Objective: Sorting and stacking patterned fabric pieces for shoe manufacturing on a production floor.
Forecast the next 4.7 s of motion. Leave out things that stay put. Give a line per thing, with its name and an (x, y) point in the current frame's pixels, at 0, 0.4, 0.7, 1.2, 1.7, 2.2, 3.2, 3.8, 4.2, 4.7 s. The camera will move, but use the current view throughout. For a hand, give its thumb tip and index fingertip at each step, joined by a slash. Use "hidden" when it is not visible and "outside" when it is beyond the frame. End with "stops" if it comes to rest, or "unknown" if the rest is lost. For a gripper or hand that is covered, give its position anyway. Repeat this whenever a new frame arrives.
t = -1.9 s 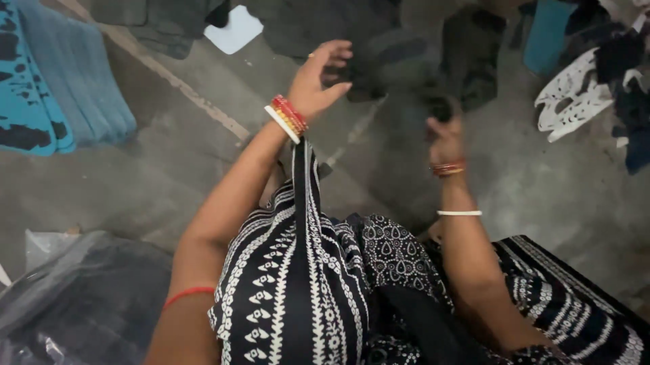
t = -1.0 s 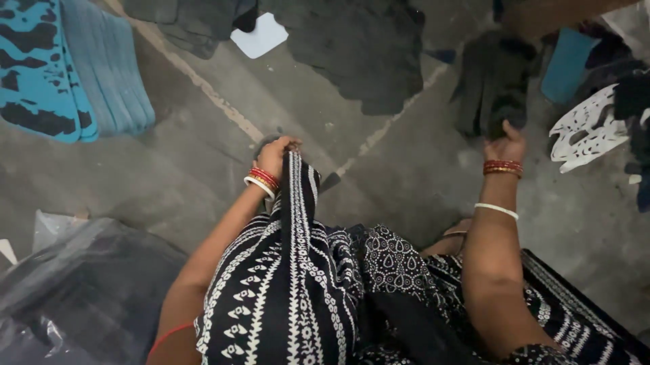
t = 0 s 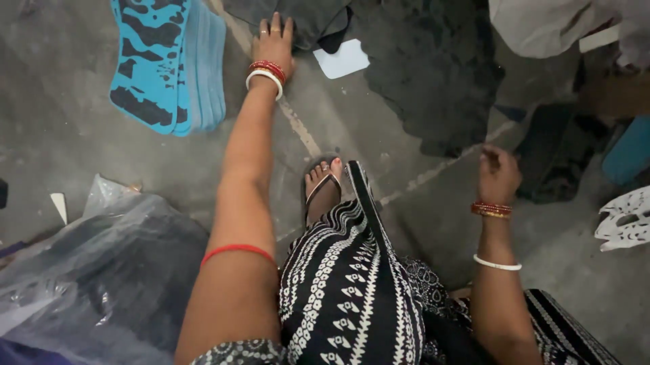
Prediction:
bunch of dark grey-green fabric pieces: (292, 18) (289, 43) (352, 102) (340, 114) (345, 102) (344, 135) (360, 132) (359, 133) (376, 149) (376, 149)
black fabric piece: (334, 33) (331, 50) (327, 71) (329, 109) (329, 109) (329, 109) (329, 109) (329, 109) (329, 109) (373, 79)
black fabric piece: hidden hidden hidden hidden hidden (353, 100) (394, 92) (482, 87) hidden hidden
left hand: (289, 58)/(288, 17) (308, 71)/(308, 61) (370, 162)/(357, 130) (306, 145)/(292, 132) (310, 122)/(316, 118) (331, 134)/(323, 119) (334, 148)/(339, 132) (329, 153)/(332, 134) (323, 132)/(317, 118) (326, 77)/(322, 64)
right hand: (484, 154)/(487, 148) (456, 154)/(457, 147) (393, 143)/(390, 135) (369, 124)/(369, 114) (341, 128)/(336, 107) (370, 99)/(380, 92) (409, 104)/(420, 95) (457, 121)/(465, 105) (366, 173)/(357, 154) (389, 186)/(392, 174)

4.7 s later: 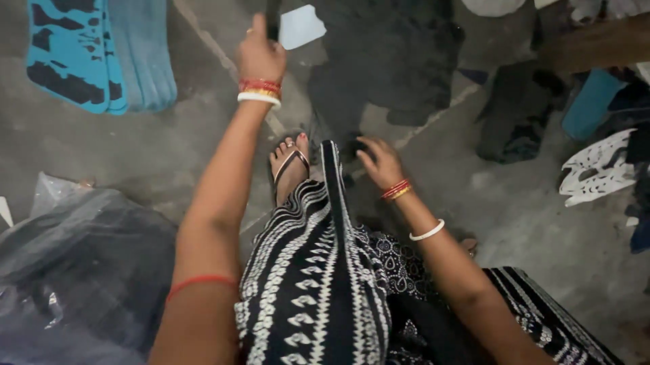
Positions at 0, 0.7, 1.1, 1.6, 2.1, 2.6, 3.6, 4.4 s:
black fabric piece: hidden hidden hidden (399, 50) (425, 14) hidden hidden hidden
dark camouflage fabric piece: hidden hidden hidden hidden hidden (385, 85) (383, 102) hidden
left hand: (276, 43)/(269, 29) (306, 150)/(305, 138) (309, 156)/(305, 140) (311, 161)/(300, 143) (296, 155)/(282, 143) (322, 162)/(328, 149) (313, 118)/(307, 92) (295, 145)/(295, 138)
right hand: (360, 152)/(361, 139) (387, 73)/(391, 57) (378, 59)/(376, 45) (379, 89)/(378, 74) (447, 28)/(455, 27) (378, 111)/(387, 88) (420, 106)/(419, 110) (396, 54)/(390, 23)

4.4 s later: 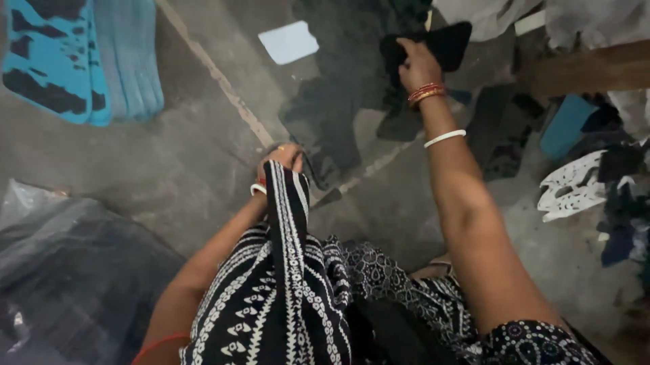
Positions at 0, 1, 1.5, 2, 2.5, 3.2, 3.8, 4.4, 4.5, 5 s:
bunch of dark grey-green fabric pieces: (323, 132) (323, 132) (323, 132) (323, 132) (323, 132) (324, 114) (315, 109) (316, 106) (312, 114) (308, 95)
dark camouflage fabric piece: hidden hidden (409, 107) (389, 113) (381, 105) hidden hidden hidden hidden hidden
left hand: (299, 157)/(300, 149) (301, 151)/(299, 144) (301, 152)/(302, 148) (349, 147)/(335, 122) (368, 107)/(365, 93) (311, 121)/(293, 110) (310, 129)/(289, 108) (273, 118)/(259, 91) (268, 117)/(256, 92) (303, 124)/(287, 76)
right hand: (404, 72)/(400, 42) (379, 113)/(380, 106) (406, 108)/(423, 91) (388, 147)/(392, 139) (422, 139)/(425, 134) (347, 133)/(355, 121) (333, 126)/(346, 96) (330, 123)/(337, 113) (322, 136)/(342, 117) (333, 127)/(340, 108)

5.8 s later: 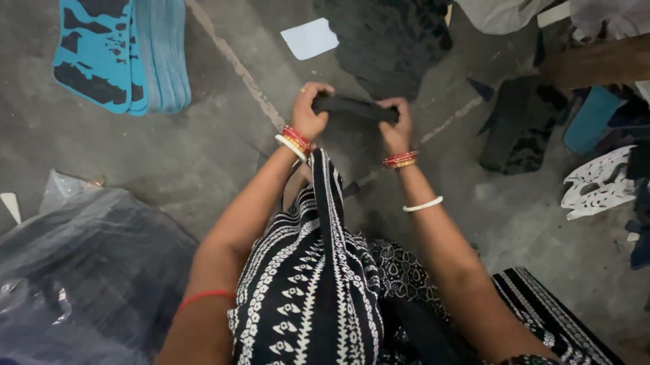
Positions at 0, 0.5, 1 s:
bunch of dark grey-green fabric pieces: (354, 108) (358, 119) (554, 138)
left hand: (321, 112)/(328, 88) (315, 114)/(321, 94) (457, 147)/(490, 103)
right hand: (384, 124)/(385, 106) (385, 139)/(387, 116) (524, 177)/(548, 162)

